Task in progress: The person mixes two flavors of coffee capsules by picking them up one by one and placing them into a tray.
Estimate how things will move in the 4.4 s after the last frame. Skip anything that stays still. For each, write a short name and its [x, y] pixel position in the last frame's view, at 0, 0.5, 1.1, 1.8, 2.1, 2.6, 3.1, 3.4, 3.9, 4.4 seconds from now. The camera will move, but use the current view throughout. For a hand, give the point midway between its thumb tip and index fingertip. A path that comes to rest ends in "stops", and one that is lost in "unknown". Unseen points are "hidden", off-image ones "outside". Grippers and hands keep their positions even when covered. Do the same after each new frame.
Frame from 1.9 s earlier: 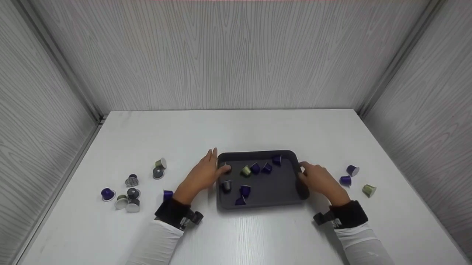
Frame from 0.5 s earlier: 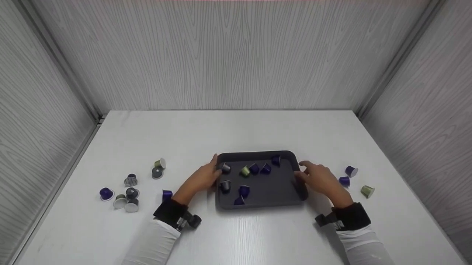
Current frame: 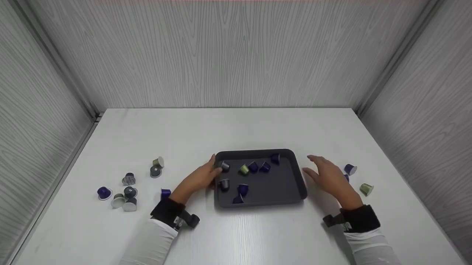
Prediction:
purple coffee capsule: [350, 169] hidden hidden [344, 169] [344, 169] [339, 159] [324, 153] [313, 152] [296, 156] [282, 170]
right hand: [303, 159] [322, 152] [338, 156] [341, 170] [340, 167] [336, 155] [320, 150] [309, 148] [291, 152] [277, 167]

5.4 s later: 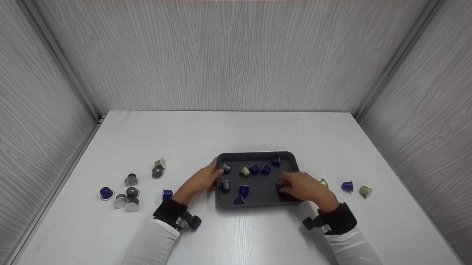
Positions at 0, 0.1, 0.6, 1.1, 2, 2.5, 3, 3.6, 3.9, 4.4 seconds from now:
purple coffee capsule: [347, 186] [347, 186] [347, 186] [347, 186] hidden hidden [341, 181] [341, 180] [337, 177] [324, 171]
right hand: [277, 183] [278, 182] [282, 171] [294, 169] [322, 169] [325, 175] [337, 179] [336, 178] [331, 174] [318, 167]

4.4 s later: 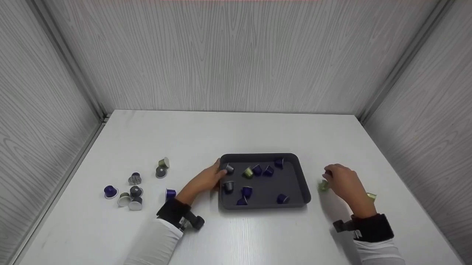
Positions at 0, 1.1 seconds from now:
purple coffee capsule: [327, 173] [299, 173]
right hand: [322, 169] [294, 170]

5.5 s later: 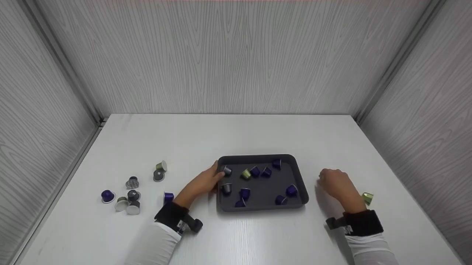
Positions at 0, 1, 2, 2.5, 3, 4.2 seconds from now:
green coffee capsule: [320, 178] [306, 168] [283, 178] [277, 188] [275, 191] [272, 194]
right hand: [317, 176] [300, 166] [276, 176] [272, 188] [270, 190] [285, 180]

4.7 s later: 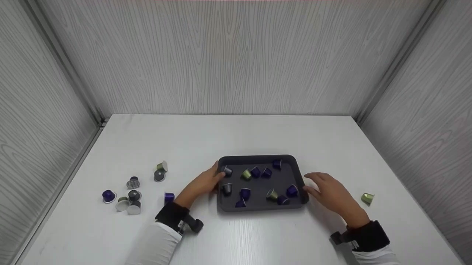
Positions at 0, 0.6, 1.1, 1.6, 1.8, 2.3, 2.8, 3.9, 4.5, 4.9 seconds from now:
green coffee capsule: [367, 199] [367, 199] hidden hidden hidden hidden [353, 183] [323, 166] [296, 168] [291, 173]
right hand: [301, 178] [319, 177] [330, 180] [345, 187] [353, 192] [356, 189] [347, 180] [319, 162] [292, 164] [286, 169]

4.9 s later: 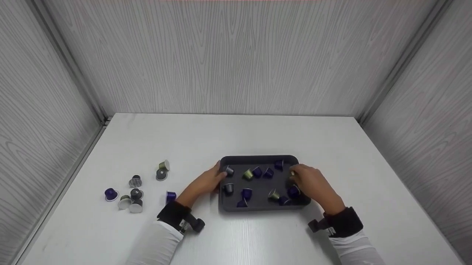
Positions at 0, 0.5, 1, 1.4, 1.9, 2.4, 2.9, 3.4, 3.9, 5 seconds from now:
green coffee capsule: [293, 174] [288, 181] stops
left hand: [220, 163] [220, 163] [221, 163] [223, 164] [223, 164] [221, 162] [220, 163] [218, 159] [203, 151] [162, 159]
right hand: [287, 170] [282, 178] [281, 177] [285, 170] [292, 163] [294, 165] stops

